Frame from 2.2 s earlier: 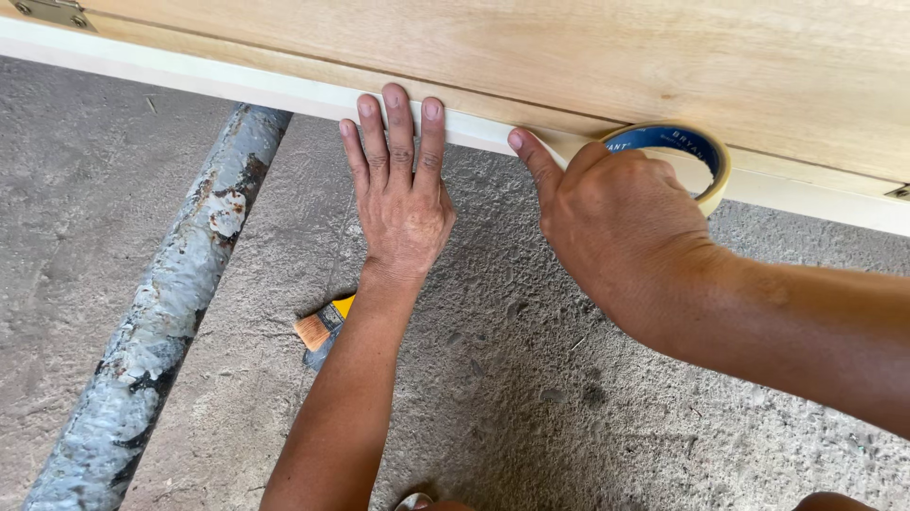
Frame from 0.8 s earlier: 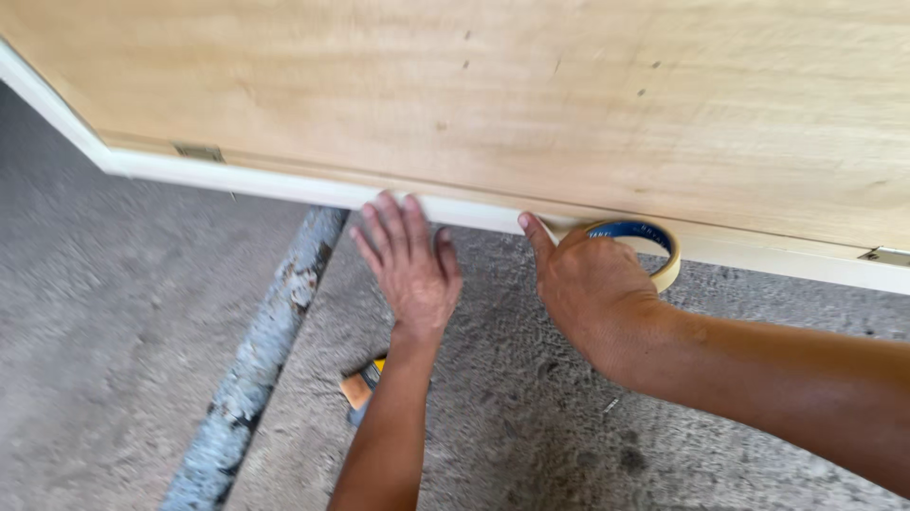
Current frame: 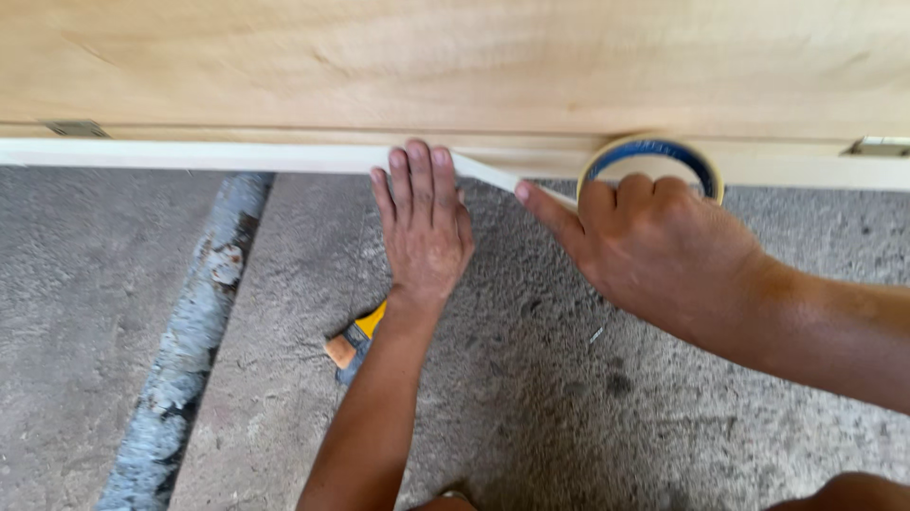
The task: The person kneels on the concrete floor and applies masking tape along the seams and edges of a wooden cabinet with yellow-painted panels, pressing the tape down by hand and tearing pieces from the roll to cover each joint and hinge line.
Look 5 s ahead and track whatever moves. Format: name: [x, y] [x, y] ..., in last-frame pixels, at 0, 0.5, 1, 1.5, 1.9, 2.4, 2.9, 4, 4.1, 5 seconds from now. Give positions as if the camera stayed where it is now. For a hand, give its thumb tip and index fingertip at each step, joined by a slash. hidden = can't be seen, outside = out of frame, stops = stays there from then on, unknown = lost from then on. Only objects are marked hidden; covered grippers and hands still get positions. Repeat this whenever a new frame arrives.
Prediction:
masking tape roll with blue core: [650, 185] [665, 181] [663, 182] [657, 185] [663, 186] [656, 185] [630, 205] [748, 185] [756, 183] [753, 195]
left hand: [456, 192]/[436, 154] [463, 193]/[448, 150] [467, 192]/[455, 151] [499, 190]/[475, 150] [497, 195]/[481, 155] [518, 197]/[494, 151] [436, 178]/[478, 193] [499, 159]/[517, 154] [497, 158]/[515, 151] [539, 165]/[533, 158]
right hand: [613, 210]/[532, 189] [633, 226]/[548, 168] [636, 223]/[543, 165] [632, 236]/[543, 163] [632, 227]/[543, 170] [633, 233]/[541, 161] [600, 235]/[530, 166] [707, 227]/[621, 199] [711, 227]/[624, 190] [719, 244]/[622, 178]

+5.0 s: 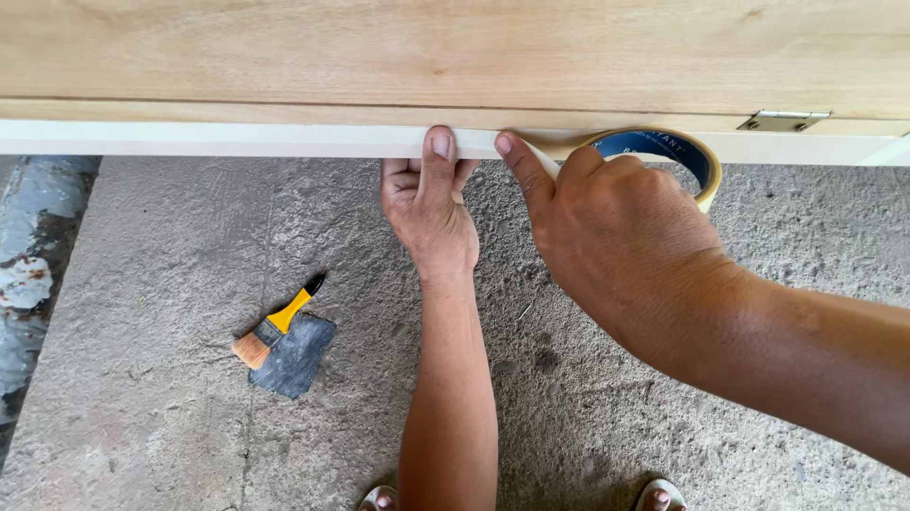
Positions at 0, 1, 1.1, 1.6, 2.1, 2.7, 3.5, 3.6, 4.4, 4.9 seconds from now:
masking tape roll with blue core: [651, 172] [620, 174] [617, 175] [649, 178] [722, 178] [726, 180] [716, 181] [709, 180] [691, 178] [769, 185]
left hand: [435, 137]/[433, 130] [332, 128]/[335, 132] [362, 131]/[361, 135] [453, 144]/[452, 138] [454, 143]/[453, 129] [499, 146]/[466, 124] [469, 144]/[426, 125] [439, 139]/[402, 124] [529, 138]/[520, 127] [530, 146]/[522, 134]
right hand: [620, 224]/[522, 153] [587, 223]/[505, 142] [581, 224]/[504, 143] [629, 211]/[543, 182] [672, 222]/[595, 170] [674, 235]/[593, 160] [663, 229]/[591, 152] [660, 229]/[589, 152] [655, 227]/[591, 143] [715, 222]/[646, 164]

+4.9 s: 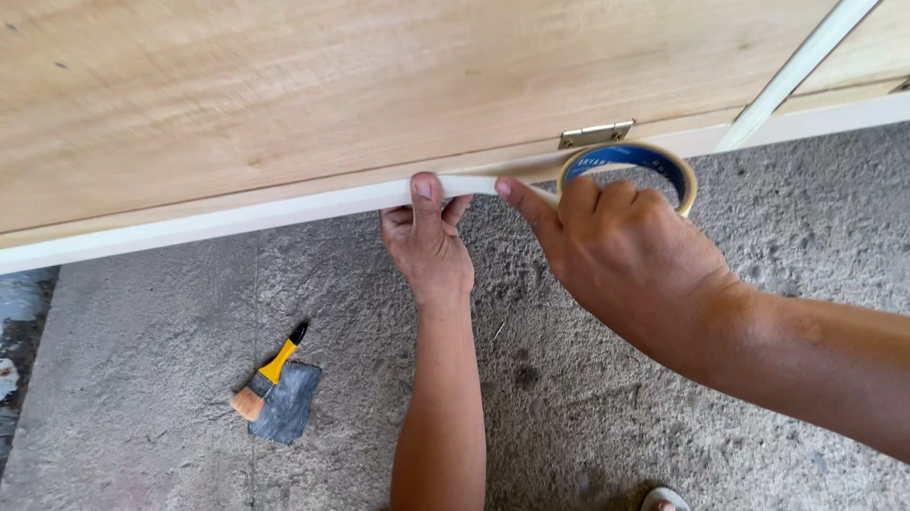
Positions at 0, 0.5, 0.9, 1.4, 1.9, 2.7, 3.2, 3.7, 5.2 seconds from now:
masking tape roll with blue core: [627, 185] [641, 181] [641, 181] [630, 184] [683, 171] [692, 172] [694, 171] [690, 172] [778, 160]
left hand: [418, 185]/[422, 172] [420, 184]/[423, 169] [422, 185]/[422, 170] [481, 169]/[472, 160] [466, 174]/[468, 165] [465, 175]/[462, 160] [477, 176]/[457, 161] [495, 172]/[459, 158] [512, 165]/[498, 145]
right hand: [591, 226]/[514, 184] [600, 232]/[518, 176] [596, 233]/[517, 174] [610, 219]/[522, 181] [641, 224]/[551, 193] [643, 246]/[560, 165] [646, 248]/[559, 165] [641, 243]/[558, 162] [707, 218]/[640, 165]

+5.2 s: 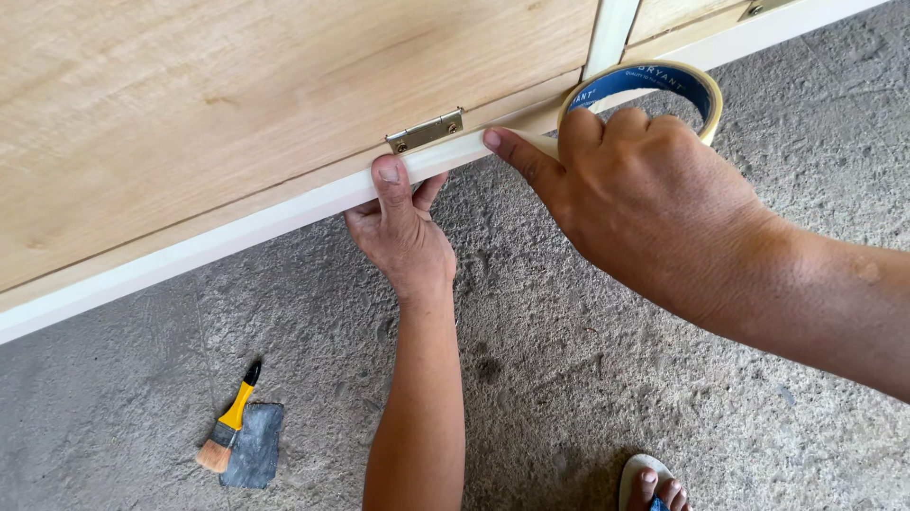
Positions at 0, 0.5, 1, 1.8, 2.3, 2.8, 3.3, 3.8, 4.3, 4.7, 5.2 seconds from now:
masking tape roll with blue core: [641, 109] [640, 113] [641, 111] [644, 116] [631, 128] [618, 138] [657, 118] [688, 105] [651, 111] [645, 111] [620, 107]
left hand: [383, 166]/[376, 145] [382, 164]/[380, 146] [386, 166]/[385, 147] [390, 173]/[381, 150] [503, 196]/[503, 194] [493, 220]/[491, 168] [505, 230]/[497, 162] [513, 232]/[499, 165] [513, 228]/[498, 173] [514, 231]/[497, 178] [533, 243]/[532, 229]
right hand: [589, 184]/[509, 141] [593, 188]/[504, 138] [595, 188]/[503, 135] [600, 198]/[505, 137] [594, 195]/[498, 139] [556, 190]/[528, 112] [575, 133]/[625, 178] [603, 124]/[653, 170] [590, 109]/[647, 166] [589, 107]/[640, 166] [582, 97]/[627, 170]

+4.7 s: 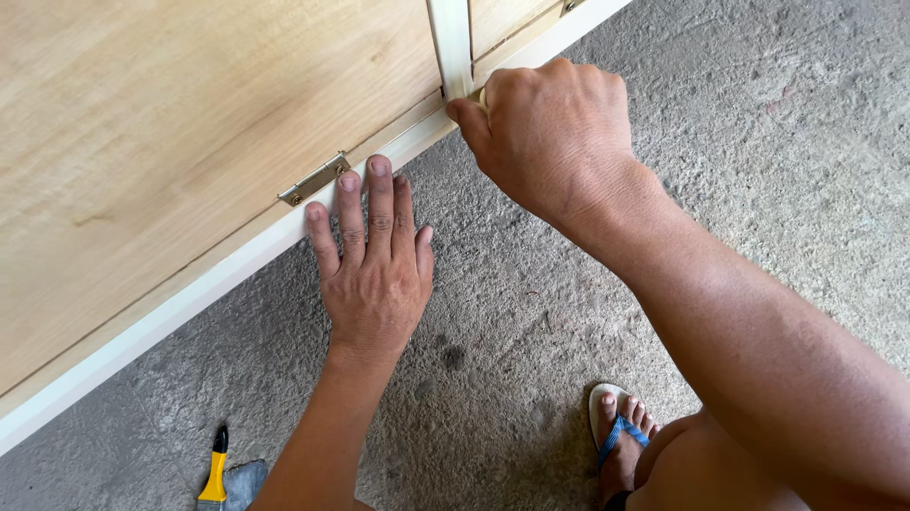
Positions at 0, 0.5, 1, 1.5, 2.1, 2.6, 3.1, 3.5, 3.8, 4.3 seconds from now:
masking tape roll with blue core: [506, 99] [485, 100] [494, 100] [503, 95] [511, 87] [552, 235] [583, 344] [593, 337] [597, 334] [566, 309]
left hand: [430, 229]/[398, 185] [446, 238]/[442, 225] [446, 128]/[465, 125] [455, 106]/[454, 129] [459, 93]/[459, 131] [452, 104]/[449, 145] [430, 118]/[425, 124] [392, 139]/[389, 147] [366, 161]/[358, 160] [36, 386]/[58, 347]
right hand: [458, 106]/[517, 148] [449, 99]/[506, 154] [456, 102]/[503, 146] [482, 98]/[517, 145] [487, 87]/[521, 137] [610, 235]/[636, 259] [560, 382]/[587, 362] [564, 380]/[603, 367] [562, 373]/[610, 366] [537, 330]/[561, 316]

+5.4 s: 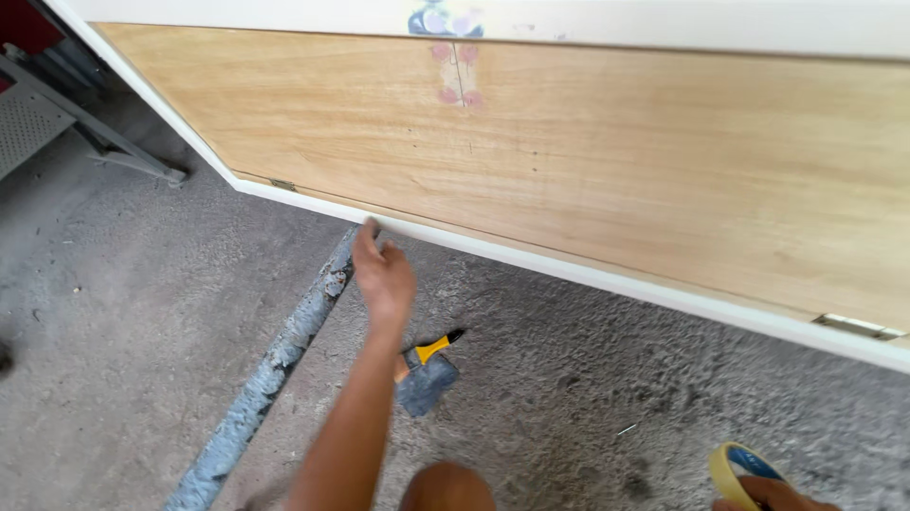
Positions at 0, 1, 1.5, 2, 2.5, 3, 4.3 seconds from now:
masking tape roll with blue core: [749, 477] [712, 433] [447, 314] [451, 334] [359, 246] [344, 221] hidden
left hand: [388, 239]/[367, 214] [291, 204]/[258, 182] [369, 302]/[375, 289] [426, 334]/[425, 335] [331, 245]/[337, 249] [270, 197]/[273, 202] [274, 170]/[274, 171]
right hand: [718, 481]/[734, 478] [689, 444]/[702, 427] [455, 354]/[445, 335] [435, 376]/[439, 357] [350, 281]/[330, 243] [347, 245]/[318, 226] [369, 228]/[343, 197]

